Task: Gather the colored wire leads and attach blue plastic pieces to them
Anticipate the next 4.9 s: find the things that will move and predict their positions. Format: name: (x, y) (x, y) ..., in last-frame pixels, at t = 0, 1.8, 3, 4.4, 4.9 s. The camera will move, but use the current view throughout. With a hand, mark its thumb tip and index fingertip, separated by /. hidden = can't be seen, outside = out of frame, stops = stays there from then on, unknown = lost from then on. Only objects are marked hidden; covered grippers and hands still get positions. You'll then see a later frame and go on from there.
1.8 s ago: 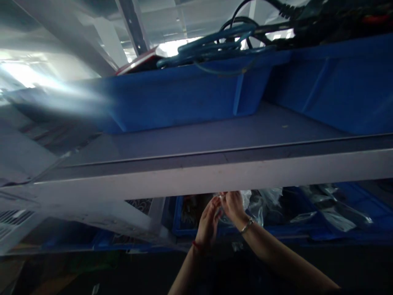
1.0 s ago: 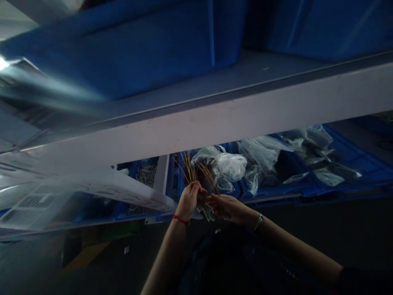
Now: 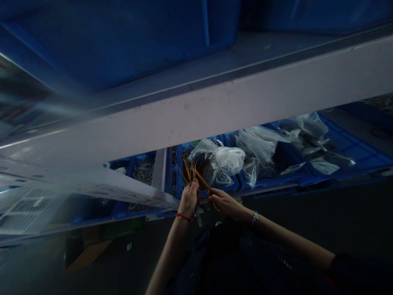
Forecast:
bundle of colored wire leads: (193, 184) (191, 183) (208, 181) (204, 166) (278, 168)
right hand: (207, 199)/(209, 201) (198, 202)/(200, 207) (213, 202)/(218, 212) (199, 171)/(206, 180) (265, 180)/(268, 193)

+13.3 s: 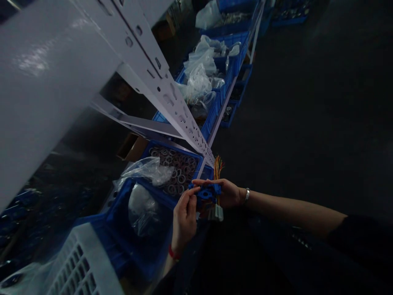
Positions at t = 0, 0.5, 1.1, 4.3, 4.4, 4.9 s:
bundle of colored wire leads: (217, 185) (221, 186) (218, 183) (234, 167) (235, 169) (241, 174)
blue plastic pieces: (206, 193) (207, 193) (202, 190) (223, 169) (223, 171) (228, 180)
blue plastic pieces: hidden hidden hidden (147, 154) (178, 165) (205, 180)
left hand: (195, 196)/(200, 189) (195, 201)/(200, 193) (188, 192)/(183, 185) (143, 153)/(142, 154) (170, 166)/(166, 164) (197, 182)/(196, 180)
right hand: (207, 182)/(193, 182) (210, 181)/(195, 177) (209, 179)/(194, 175) (225, 159)/(212, 157) (224, 161)/(211, 160) (228, 167)/(213, 167)

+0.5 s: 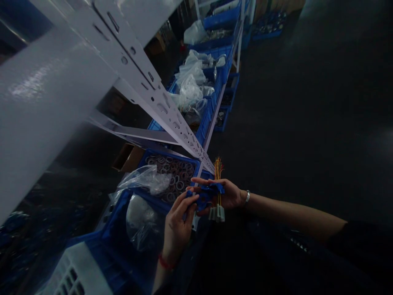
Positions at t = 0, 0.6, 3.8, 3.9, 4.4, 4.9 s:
bundle of colored wire leads: (218, 187) (216, 184) (229, 167) (230, 169) (236, 173) (249, 178)
blue plastic pieces: (206, 195) (200, 192) (219, 170) (219, 172) (224, 180) (242, 191)
blue plastic pieces: hidden hidden (143, 162) (175, 169) (202, 182) hidden
left hand: (194, 204)/(198, 196) (187, 195)/(181, 189) (140, 161)/(138, 162) (167, 171)/(163, 170) (194, 184)/(193, 182) (233, 200)/(231, 195)
right hand: (208, 183)/(192, 180) (206, 182)/(192, 179) (220, 160)/(208, 159) (219, 162)/(207, 162) (223, 167)/(209, 169) (234, 175)/(223, 185)

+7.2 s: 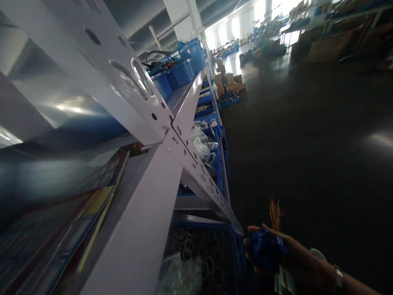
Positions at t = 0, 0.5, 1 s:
bundle of colored wire leads: (278, 238) (256, 253) (270, 250)
blue plastic pieces: (265, 248) (247, 266) (265, 266)
right hand: (260, 227)/(249, 230) (240, 241)/(227, 249) (252, 241)/(243, 253)

